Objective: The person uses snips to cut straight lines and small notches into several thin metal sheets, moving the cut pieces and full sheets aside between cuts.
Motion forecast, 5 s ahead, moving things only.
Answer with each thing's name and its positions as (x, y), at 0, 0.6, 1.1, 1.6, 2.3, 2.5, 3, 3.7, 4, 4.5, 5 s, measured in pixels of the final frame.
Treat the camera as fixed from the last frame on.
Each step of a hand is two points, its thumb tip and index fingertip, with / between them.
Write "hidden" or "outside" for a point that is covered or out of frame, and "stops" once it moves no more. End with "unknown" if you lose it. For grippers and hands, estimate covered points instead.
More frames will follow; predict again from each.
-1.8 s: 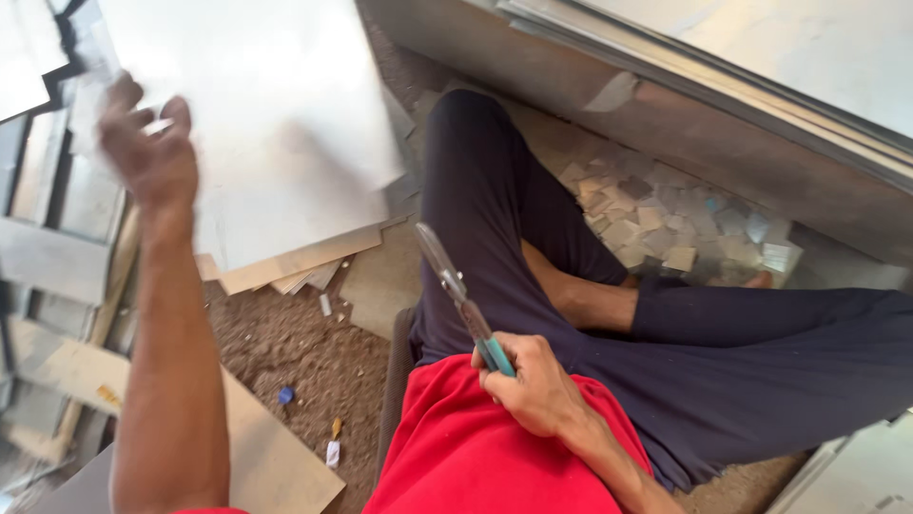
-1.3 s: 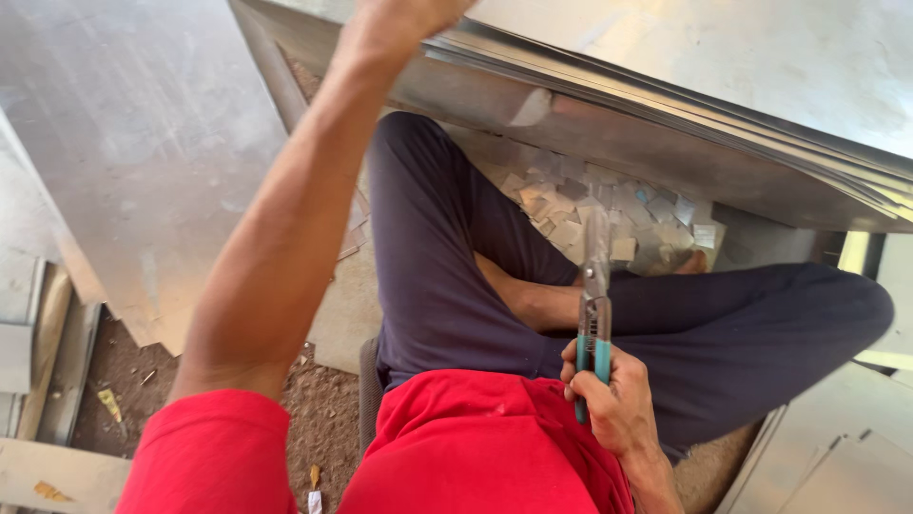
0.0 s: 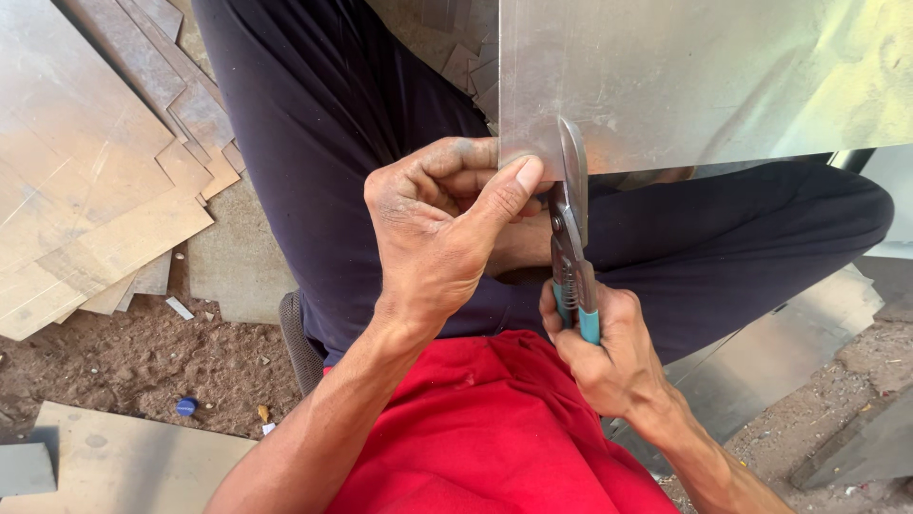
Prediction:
teal-handled tin snips: (572, 240) (647, 285) (655, 256) (644, 253) (626, 261) (590, 258) (552, 217) (587, 254) (642, 261) (660, 241) (634, 256)
thin metal sheet: (699, 71) (490, 34) (409, 64) (408, 71) (472, 56) (668, 47) (685, 62) (639, 72) (402, 28) (391, 53) (395, 31)
left hand: (527, 164)/(526, 146) (583, 148)/(563, 204) (675, 185)/(671, 167) (683, 188)/(676, 172) (183, 170)/(193, 64) (423, 143)/(415, 114) (499, 147)/(499, 129) (523, 67)/(535, 79) (670, 162)/(663, 152) (675, 178)/(667, 160) (677, 137)/(646, 124)
right hand: (566, 332)/(552, 314) (631, 377)/(606, 311) (624, 351)/(608, 282) (611, 329)/(601, 318) (614, 338)/(606, 334) (588, 340)/(569, 324) (545, 332)/(516, 270) (608, 344)/(579, 309) (609, 355)/(591, 291) (630, 328)/(613, 282) (629, 326)/(625, 306)

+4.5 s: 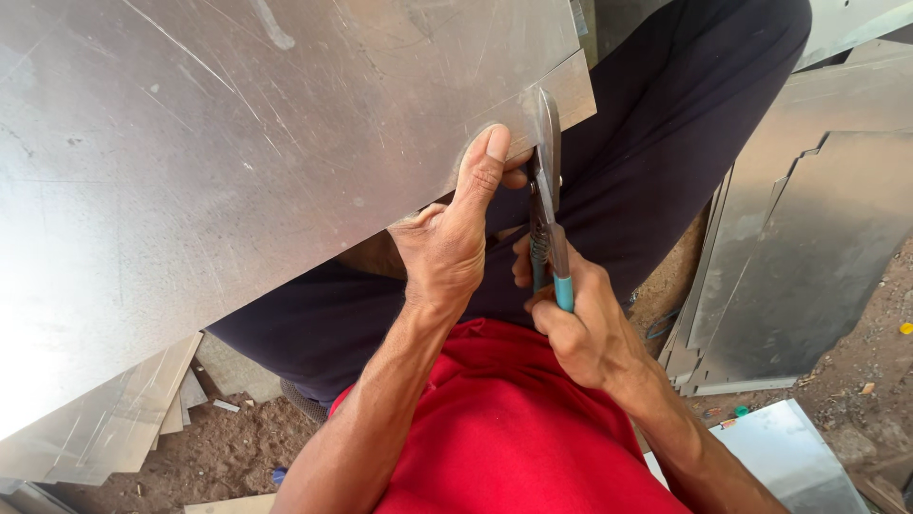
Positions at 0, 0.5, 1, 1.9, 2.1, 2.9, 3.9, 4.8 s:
teal-handled tin snips: (548, 203) (543, 221) (544, 223) (414, 223) (432, 222) (540, 181) (575, 230) (390, 224)
thin metal sheet: (242, 143) (213, 145) (202, 113) (283, 91) (309, 91) (232, 140) (175, 157) (290, 87)
left hand: (500, 150)/(497, 129) (440, 131)/(430, 120) (120, 263)/(136, 235) (258, 233)/(265, 215) (222, 189)/(253, 209) (469, 121)/(470, 91) (164, 228)/(137, 210) (247, 213)/(249, 204)
right hand: (546, 306)/(524, 261) (563, 295)/(558, 274) (558, 303)/(546, 300) (463, 314)/(448, 294) (474, 303)/(465, 296) (540, 295)/(509, 231) (574, 303)/(569, 300) (434, 332)/(403, 283)

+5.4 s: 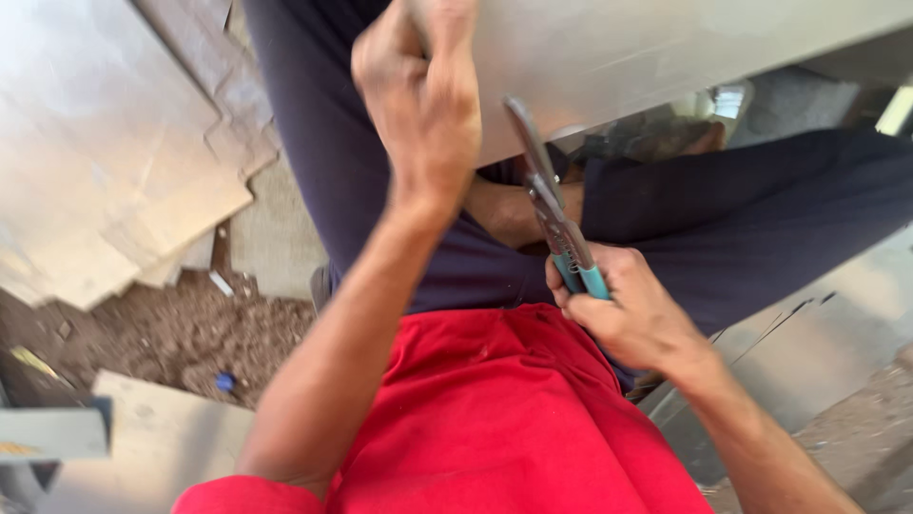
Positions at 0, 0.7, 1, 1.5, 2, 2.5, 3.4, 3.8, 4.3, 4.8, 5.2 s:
teal-handled tin snips: (551, 207) (672, 214) (673, 214) (677, 235) (618, 223) (426, 237) (598, 227) (610, 202) (612, 205) (681, 242) (696, 210)
thin metal sheet: (628, 57) (400, 45) (420, 61) (446, 39) (330, 9) outside (126, 115) stops
thin metal sheet: hidden hidden hidden hidden hidden outside outside (747, 16) (745, 25) (466, 14) (482, 21)
left hand: (458, 6)/(459, 75) (660, 153)/(651, 133) (676, 156)/(669, 133) (683, 145)/(668, 130) (393, 108)/(390, 105) outside (552, 91)/(557, 77) (554, 116)/(562, 100) (571, 49)/(553, 90) (658, 116)/(655, 123) (704, 130)/(703, 114)
right hand: (582, 307)/(565, 290) (640, 307)/(624, 243) (640, 310)/(619, 258) (663, 300)/(662, 284) (582, 305)/(567, 289) (480, 313)/(465, 313) (601, 332)/(566, 278) (606, 310)/(573, 243) (607, 291)/(600, 283) (647, 333)/(627, 271) (654, 312)/(638, 251)

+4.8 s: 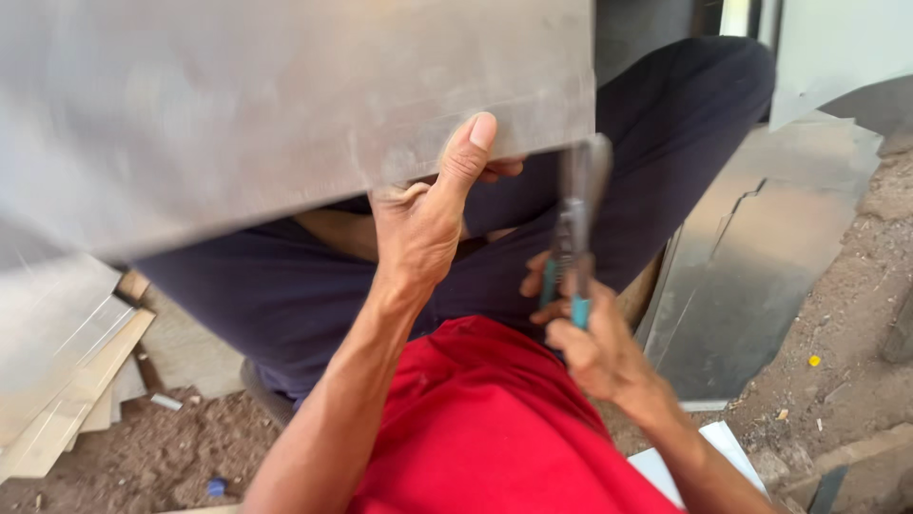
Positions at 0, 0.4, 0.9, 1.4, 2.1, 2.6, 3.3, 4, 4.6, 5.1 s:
teal-handled tin snips: (573, 236) (571, 205) (582, 216) (532, 258) (432, 229) (445, 225) (540, 210) (553, 225) (544, 246) (413, 221)
thin metal sheet: (285, 93) (304, 94) (304, 74) (345, 92) (469, 53) (496, 56) (271, 97) (264, 70) (292, 68) (436, 20)
left hand: (478, 140)/(488, 144) (530, 140)/(532, 122) (518, 112)/(516, 114) (235, 192)/(237, 178) (318, 184)/(321, 171) (276, 69)/(297, 134) (495, 133)/(499, 120) (518, 114)/(511, 115) (53, 193)/(76, 190) (280, 177)/(286, 161)
right hand: (562, 333)/(536, 275) (555, 315)/(532, 257) (597, 283)/(596, 272) (540, 332)/(527, 323) (456, 333)/(425, 287) (468, 315)/(467, 315) (521, 316)/(500, 252) (559, 293)/(555, 277) (536, 318)/(523, 314) (440, 326)/(404, 269)

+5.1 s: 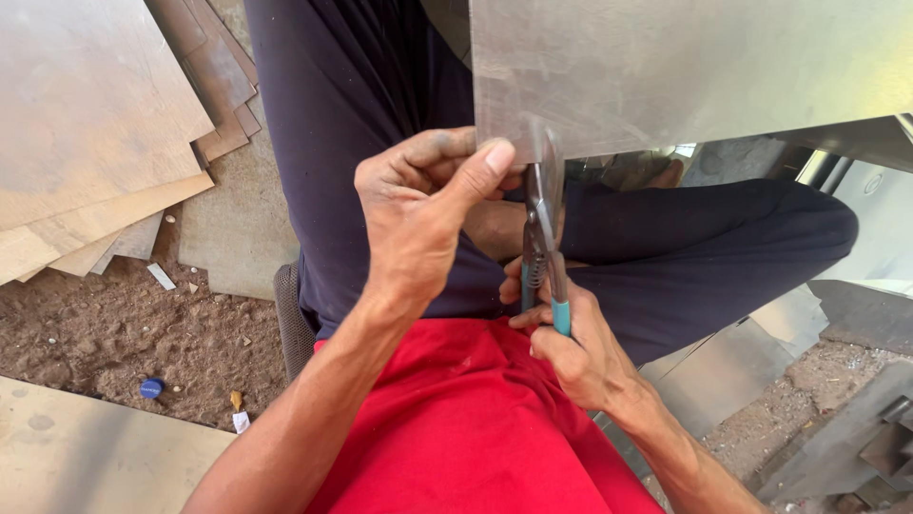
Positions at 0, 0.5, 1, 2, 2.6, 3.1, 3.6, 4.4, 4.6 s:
teal-handled tin snips: (545, 231) (550, 222) (655, 269) (648, 248) (618, 259) (554, 205) (562, 197) (676, 246) (676, 237)
thin metal sheet: (678, 69) (675, 67) (561, 3) (620, 41) (521, 44) (695, 61) (669, 53) (617, 49) (630, 45)
left hand: (498, 151)/(497, 137) (497, 131)/(485, 131) (630, 138)/(622, 144) (679, 162)/(661, 153) (242, 57)/(229, 38) (520, 118)/(515, 110) (524, 116)/(516, 122) (715, 152)/(703, 147) (708, 158)/(694, 145)
right hand: (545, 338)/(511, 272) (545, 307)/(537, 298) (622, 352)/(602, 292) (643, 314)/(649, 298) (607, 325)/(592, 321) (552, 314)/(521, 251) (555, 287)/(546, 280) (639, 336)/(621, 275) (647, 318)/(631, 261)

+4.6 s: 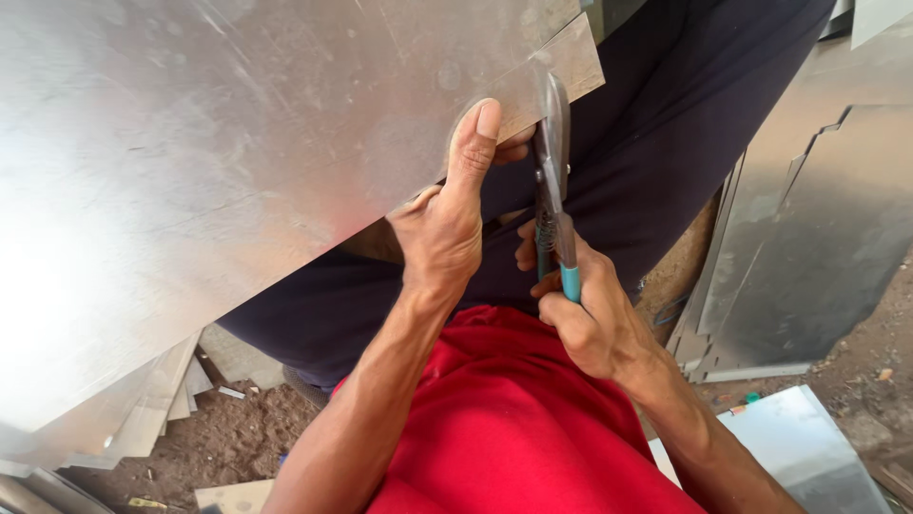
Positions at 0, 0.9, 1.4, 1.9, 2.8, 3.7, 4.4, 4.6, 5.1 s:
teal-handled tin snips: (553, 191) (533, 205) (432, 215) (355, 335) (510, 214) (520, 203) (380, 236) (379, 226) (419, 208)
thin metal sheet: (228, 136) (9, 136) outside outside stops
thin metal sheet: hidden hidden hidden hidden hidden outside (248, 8) (250, 15) (215, 72)
left hand: (490, 122)/(493, 99) (424, 104)/(397, 105) (41, 365)/(8, 363) outside unknown
right hand: (550, 302)/(525, 236) (570, 258)/(565, 237) (464, 299)/(434, 284) (414, 388)/(390, 383) (501, 310)/(482, 281) (522, 291)/(500, 281) (426, 341)/(388, 276) (425, 326)/(397, 280) (474, 297)/(460, 279)

